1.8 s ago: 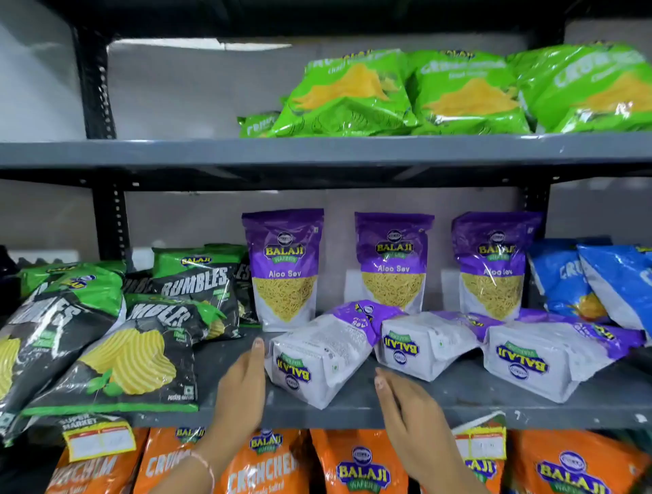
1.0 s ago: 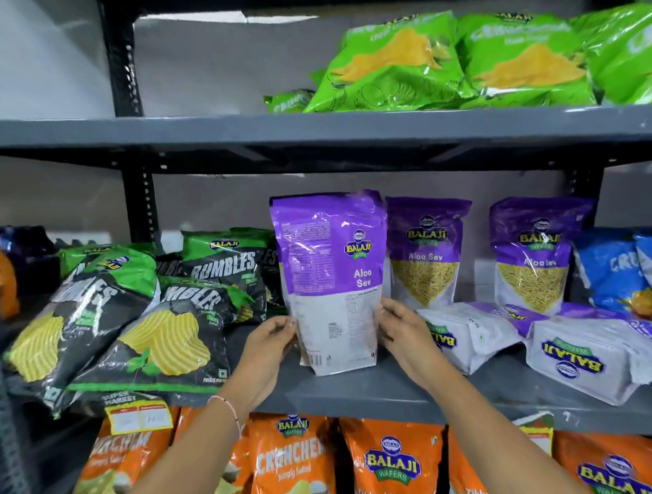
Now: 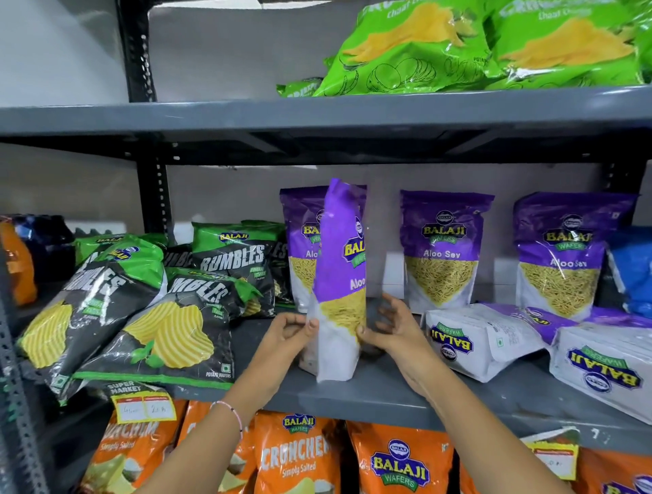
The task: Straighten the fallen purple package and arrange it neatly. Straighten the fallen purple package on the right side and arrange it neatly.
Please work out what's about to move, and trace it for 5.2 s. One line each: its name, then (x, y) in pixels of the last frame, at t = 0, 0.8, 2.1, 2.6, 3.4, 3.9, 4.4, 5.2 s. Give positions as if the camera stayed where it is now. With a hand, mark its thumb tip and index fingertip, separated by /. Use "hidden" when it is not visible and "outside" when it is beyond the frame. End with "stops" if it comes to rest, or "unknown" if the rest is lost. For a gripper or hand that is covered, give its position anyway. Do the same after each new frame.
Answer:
purple Aloo Sev package: (339, 282) (332, 275) (316, 288) stops
purple Aloo Sev package: (492, 339) (492, 339) (497, 334) (467, 283) (469, 285) (456, 281) (469, 284) (487, 292)
left hand: (322, 326)/(311, 325) (323, 332)/(303, 317) (467, 325)/(461, 333) (465, 372)/(436, 318) (470, 343)/(440, 325) (416, 323)/(427, 317) (479, 346)/(440, 315) (500, 363)/(451, 327)
right hand: (355, 332)/(377, 298) (338, 349)/(347, 314) (497, 331)/(495, 327) (487, 350)/(500, 309) (512, 314)/(500, 329) (485, 340)/(488, 313) (492, 348)/(500, 323) (516, 376)/(531, 342)

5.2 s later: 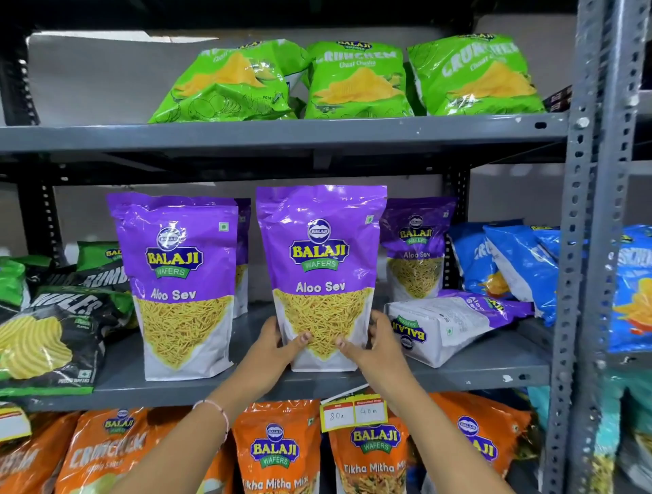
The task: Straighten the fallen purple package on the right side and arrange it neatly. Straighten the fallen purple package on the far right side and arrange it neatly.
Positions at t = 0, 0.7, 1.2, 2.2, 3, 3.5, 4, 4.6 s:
purple Aloo Sev package: (453, 324) (456, 324) (465, 271) (444, 272) (440, 267) (440, 270) (442, 275) (450, 275)
left hand: (315, 331)/(298, 311) (445, 297)/(425, 309) (460, 309)/(417, 279) (420, 294)/(417, 315) (413, 297)/(416, 299) (442, 311)/(417, 299) (443, 317)/(411, 308) (392, 352)/(330, 299)
right hand: (334, 341)/(352, 315) (452, 312)/(453, 320) (474, 313)/(486, 291) (500, 287)/(474, 290) (445, 316)/(446, 289) (446, 322)/(451, 295) (448, 330)/(453, 300) (467, 328)/(485, 317)

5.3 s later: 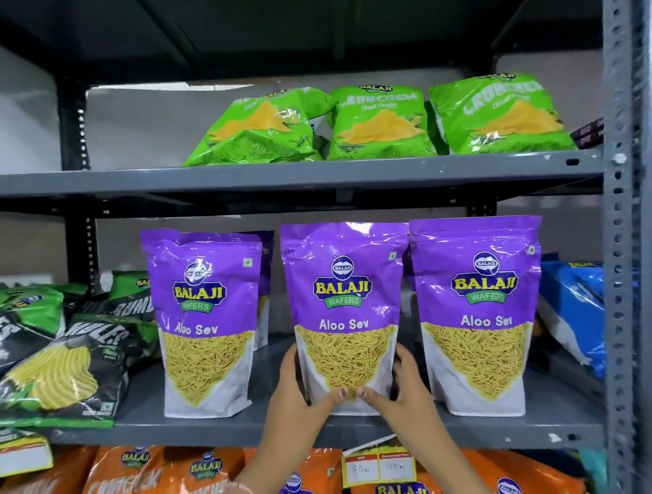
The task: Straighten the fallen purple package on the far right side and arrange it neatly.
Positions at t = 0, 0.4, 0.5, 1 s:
purple Aloo Sev package: (204, 324) (208, 326) (211, 322) (222, 319)
left hand: (348, 395)/(305, 341) (241, 389)/(156, 347) (242, 389)/(163, 350) (257, 379)/(179, 357)
right hand: (352, 397)/(383, 342) (351, 408)/(386, 337) stops

